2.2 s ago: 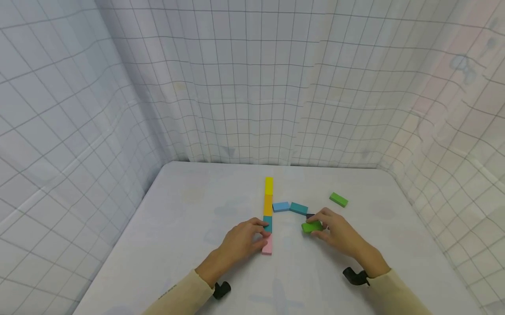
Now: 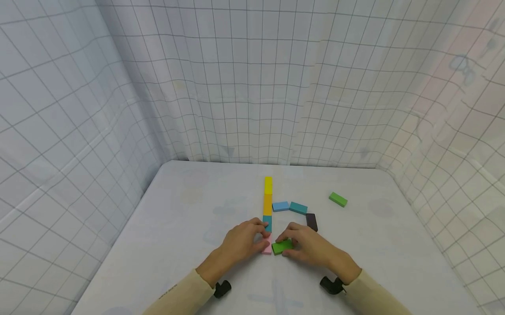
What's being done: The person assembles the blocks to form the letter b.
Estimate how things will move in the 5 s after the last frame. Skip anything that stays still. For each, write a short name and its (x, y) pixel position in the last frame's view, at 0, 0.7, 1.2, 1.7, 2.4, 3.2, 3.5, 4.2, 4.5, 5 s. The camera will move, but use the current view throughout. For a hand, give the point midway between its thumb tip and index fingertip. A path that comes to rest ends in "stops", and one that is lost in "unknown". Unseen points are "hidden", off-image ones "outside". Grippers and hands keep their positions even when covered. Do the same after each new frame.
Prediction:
right hand: (271, 249) (271, 249) (271, 249) (274, 244) (288, 227) (304, 212) (308, 210) (317, 205) (322, 203) (327, 198)

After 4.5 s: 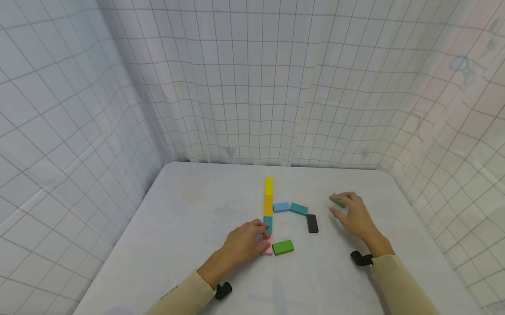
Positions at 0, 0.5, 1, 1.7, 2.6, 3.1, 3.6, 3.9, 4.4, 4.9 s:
green block: (338, 200) (338, 200) (339, 200) (339, 202) (340, 202) (340, 204) (337, 204) (336, 205) (333, 207) (329, 208)

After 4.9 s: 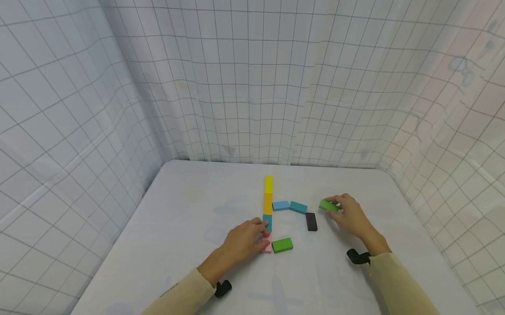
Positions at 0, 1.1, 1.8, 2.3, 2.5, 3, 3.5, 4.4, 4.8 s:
green block: (329, 207) (322, 213) (315, 221) (311, 228) (309, 231) (306, 234) (303, 236) stops
right hand: (318, 207) (311, 214) (303, 223) (299, 230) (298, 232) (294, 236) (292, 237) (282, 244) (282, 245)

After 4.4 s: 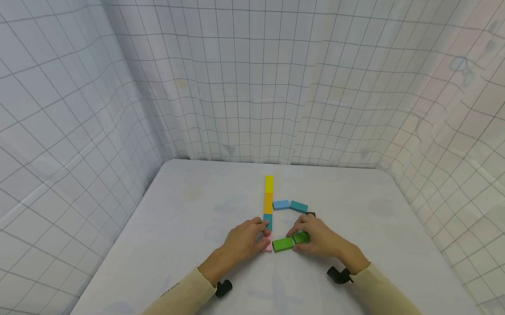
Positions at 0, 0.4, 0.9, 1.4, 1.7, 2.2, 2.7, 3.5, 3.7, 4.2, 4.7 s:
right hand: (282, 243) (282, 244) (287, 242) (288, 239) (297, 218) (296, 215) (297, 216) (302, 223) stops

